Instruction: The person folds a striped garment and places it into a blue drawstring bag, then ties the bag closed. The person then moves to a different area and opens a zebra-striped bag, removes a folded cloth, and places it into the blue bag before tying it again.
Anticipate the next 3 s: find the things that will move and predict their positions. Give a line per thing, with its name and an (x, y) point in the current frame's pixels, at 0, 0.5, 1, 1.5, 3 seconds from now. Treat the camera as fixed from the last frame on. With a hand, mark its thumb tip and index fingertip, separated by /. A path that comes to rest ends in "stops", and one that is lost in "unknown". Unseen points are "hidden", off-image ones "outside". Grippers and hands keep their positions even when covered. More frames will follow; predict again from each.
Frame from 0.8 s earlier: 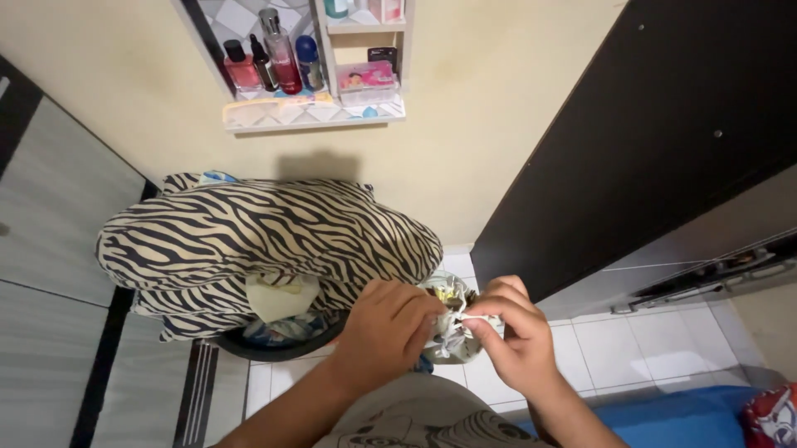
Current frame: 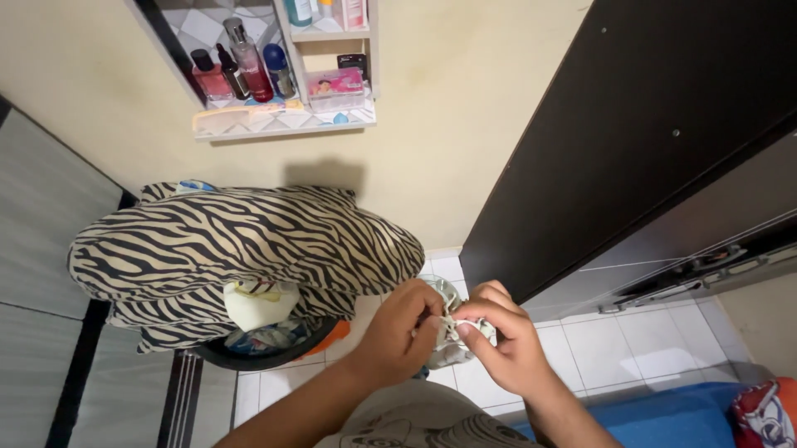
white plastic bag with tie handles: (448, 327) (448, 329) (449, 323) (440, 318) (371, 315)
left hand: (436, 313)/(436, 323) (430, 302)/(434, 313) (446, 317)/(454, 312) (416, 312)/(418, 321) (225, 279)/(236, 297)
right hand: (459, 324)/(452, 318) (479, 323)/(476, 324) (465, 305)/(466, 304) (464, 316)/(465, 311) (486, 294)/(486, 298)

